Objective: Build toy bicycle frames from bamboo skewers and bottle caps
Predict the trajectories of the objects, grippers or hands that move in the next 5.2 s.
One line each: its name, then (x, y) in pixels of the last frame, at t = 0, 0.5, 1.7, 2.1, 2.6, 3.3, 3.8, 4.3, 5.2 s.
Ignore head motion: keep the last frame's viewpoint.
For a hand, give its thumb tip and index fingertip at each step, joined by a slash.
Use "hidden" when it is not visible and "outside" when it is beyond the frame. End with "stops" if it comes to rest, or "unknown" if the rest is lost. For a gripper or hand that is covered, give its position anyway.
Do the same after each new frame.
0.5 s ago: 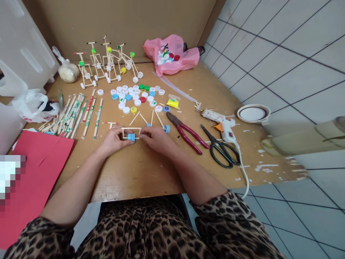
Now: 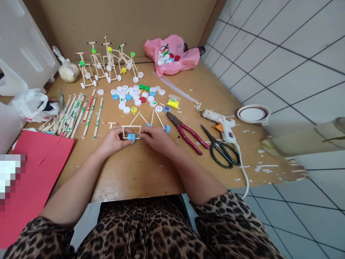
left hand: (133, 141)/(133, 136) (133, 141)/(133, 136) (125, 139)/(124, 138) (126, 139)/(125, 139) (126, 139)/(124, 139) stops
right hand: (140, 134)/(141, 140) (140, 134)/(142, 140) (141, 134)/(139, 139) (140, 134)/(140, 140) (142, 138)/(138, 140) (141, 138)/(140, 142) (142, 138)/(139, 141) (141, 137)/(140, 141) (143, 127)/(141, 132)

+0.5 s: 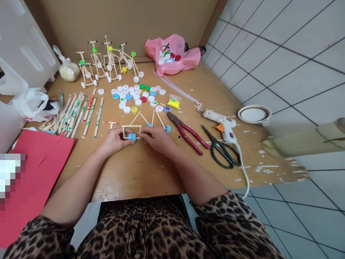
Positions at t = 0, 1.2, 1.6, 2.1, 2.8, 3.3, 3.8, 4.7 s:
left hand: (134, 141)/(133, 136) (125, 139)/(125, 138) (126, 139)/(125, 139) (126, 138)/(124, 139) stops
right hand: (141, 134)/(142, 140) (141, 134)/(140, 139) (141, 134)/(141, 140) (142, 138)/(138, 140) (141, 138)/(141, 141) (142, 138)/(139, 141) (141, 137)/(141, 140) (144, 127)/(141, 132)

